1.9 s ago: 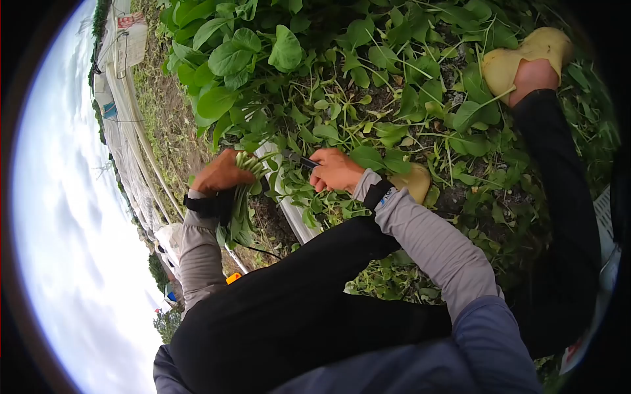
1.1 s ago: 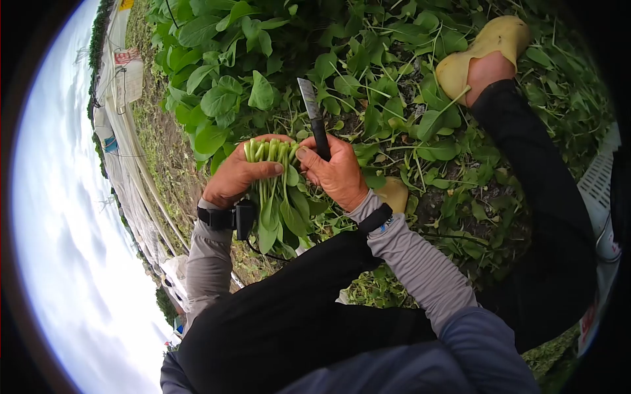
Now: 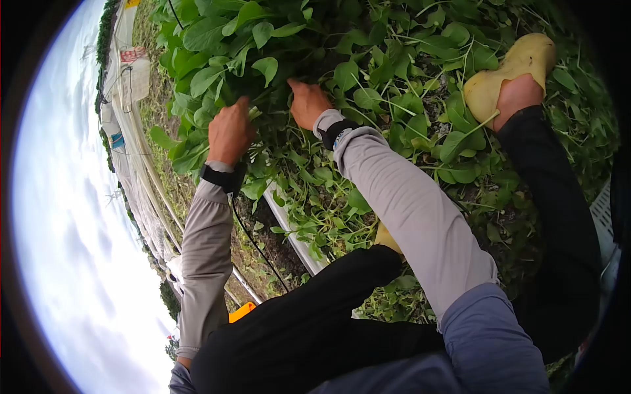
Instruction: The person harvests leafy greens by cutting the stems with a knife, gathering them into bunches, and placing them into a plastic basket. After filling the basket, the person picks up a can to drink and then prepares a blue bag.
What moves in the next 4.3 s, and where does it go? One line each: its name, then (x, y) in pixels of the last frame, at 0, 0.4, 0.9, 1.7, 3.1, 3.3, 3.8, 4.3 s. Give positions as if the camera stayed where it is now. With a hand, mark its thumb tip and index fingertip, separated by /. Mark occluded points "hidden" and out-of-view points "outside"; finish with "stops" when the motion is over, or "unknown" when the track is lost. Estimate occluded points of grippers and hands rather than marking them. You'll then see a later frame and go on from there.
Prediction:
black-handled knife: (311, 173) (301, 198) (352, 133) (322, 145) hidden hidden (363, 72) (416, 86)
bunch of leafy greens: (250, 143) (237, 156) (263, 228) (257, 211) (246, 168) (240, 175) (268, 204) (295, 193)
left hand: (247, 122)/(244, 105) (241, 146)/(237, 121) (273, 233)/(273, 194) (265, 214)/(266, 172) (247, 152)/(238, 138) (240, 163)/(233, 149) (267, 202)/(265, 147) (301, 191)/(299, 121)
right hand: (296, 97)/(290, 77) (315, 208)/(310, 199) (336, 150)/(308, 164) (317, 189)/(325, 174) (290, 136)/(283, 120) (286, 162)/(282, 148) (316, 109)/(310, 99) (352, 137)/(351, 114)

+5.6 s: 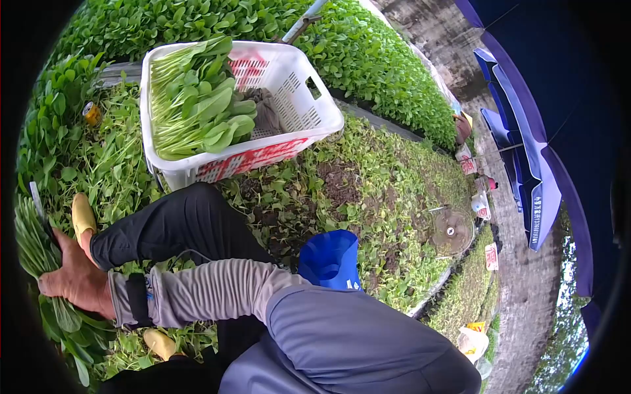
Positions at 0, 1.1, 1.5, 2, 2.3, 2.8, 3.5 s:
black-handled knife: (42, 213) hidden hidden outside outside (301, 92) (314, 105)
bunch of leafy greens: (54, 286) (192, 134) (192, 123) (201, 122) stops
right hand: (49, 285)/(50, 225) (197, 136)/(179, 108) (205, 129)/(183, 97) (232, 7)/(225, 16) outside (299, 103)/(297, 110) (307, 109)/(306, 113)

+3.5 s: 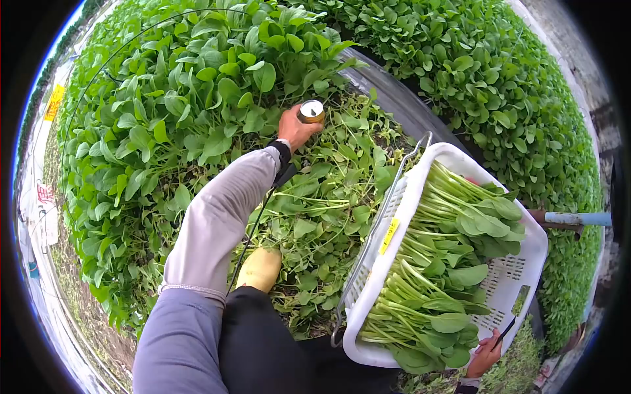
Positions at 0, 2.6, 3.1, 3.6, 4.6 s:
black-handled knife: (504, 333) hidden hidden hidden outside
gold drink can: (312, 114) hidden hidden hidden outside

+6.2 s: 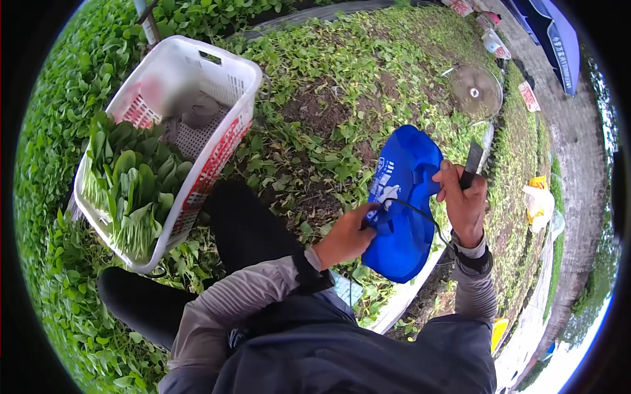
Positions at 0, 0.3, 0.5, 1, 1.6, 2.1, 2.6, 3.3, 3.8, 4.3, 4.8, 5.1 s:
black-handled knife: (470, 166) (336, 156) (303, 95) (203, 39) (229, 49) (246, 56) (252, 57) (245, 63) hidden hidden hidden hidden
white plastic basket: (170, 153) (170, 153) (170, 153) (170, 153) (158, 139) (161, 139) (161, 140) (175, 150) (188, 142) (204, 148) (194, 139) (192, 135)
blue printed bag: (402, 204) (353, 209) (334, 201) stops
light blue stool: (346, 289) (346, 289) hidden hidden hidden hidden (276, 276) hidden hidden hidden hidden hidden
left hand: (375, 233)/(379, 210) (322, 243)/(307, 211) (203, 290)/(187, 249) unknown
right hand: (444, 167)/(438, 184) (327, 171)/(334, 177) (284, 106)/(260, 132) (190, 47)/(200, 43) (255, 70)/(250, 58) (256, 69)/(250, 53) (259, 67)/(253, 52) (257, 76)/(252, 59) (282, 63)/(282, 49) (285, 68)/(292, 56) (279, 66)/(285, 57) (279, 67)/(285, 58)

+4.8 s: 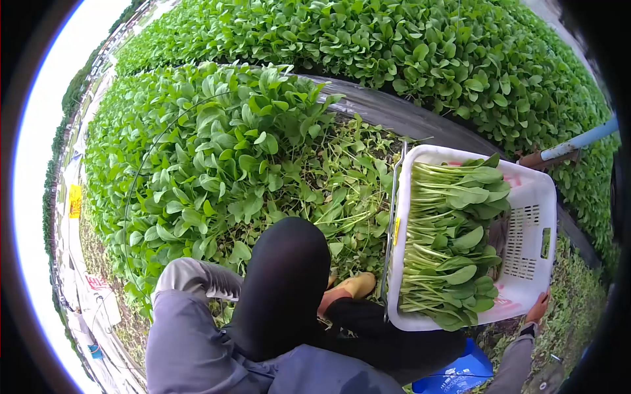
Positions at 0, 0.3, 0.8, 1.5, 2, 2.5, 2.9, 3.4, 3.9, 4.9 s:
black-handled knife: hidden hidden hidden hidden hidden (525, 278) (529, 265) (409, 350) (306, 245) hidden
white plastic basket: (471, 238) (475, 237) (481, 244) (446, 199) (449, 195) (453, 198) (453, 184) (427, 203) stops
left hand: (265, 314)/(265, 314) (269, 182)/(282, 189) (424, 204)/(410, 218) (369, 111)/(386, 129) unknown
right hand: (543, 290)/(549, 285) (543, 289)/(548, 284) (542, 289)/(543, 288) (519, 285)/(519, 289) (517, 286)/(517, 287) (517, 286)/(518, 287) (521, 272)/(522, 272) (394, 347)/(378, 324) (300, 257)/(298, 251) (273, 174)/(275, 165)

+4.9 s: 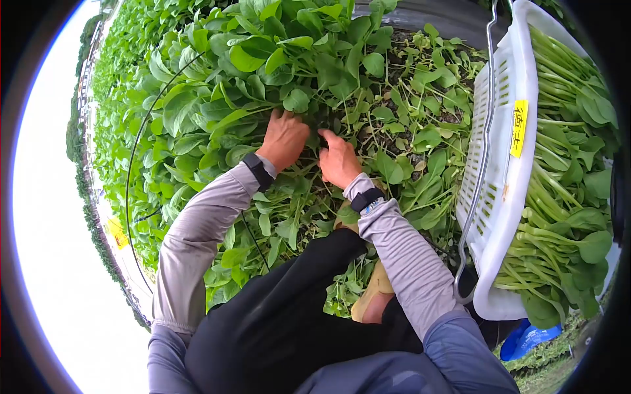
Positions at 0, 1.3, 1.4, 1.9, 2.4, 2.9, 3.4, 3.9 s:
black-handled knife: hidden hidden hidden hidden hidden (324, 197) (356, 159) hidden
small bunch of leafy greens: hidden hidden hidden (272, 166) (281, 185) (295, 194) (273, 229) (309, 115)
left hand: (295, 138)/(298, 137) (310, 169)/(302, 163) (309, 169)/(302, 165) (316, 184)/(304, 174) (309, 194)/(305, 188) (305, 201)/(305, 192) (302, 224)/(300, 217) (314, 115)/(311, 107)
right hand: (325, 153)/(323, 136) (342, 186)/(334, 168) (337, 184)/(329, 166) (341, 195)/(333, 176) (346, 209)/(336, 192) (336, 208)/(326, 196) (360, 186)/(353, 165) (321, 140)/(318, 120)

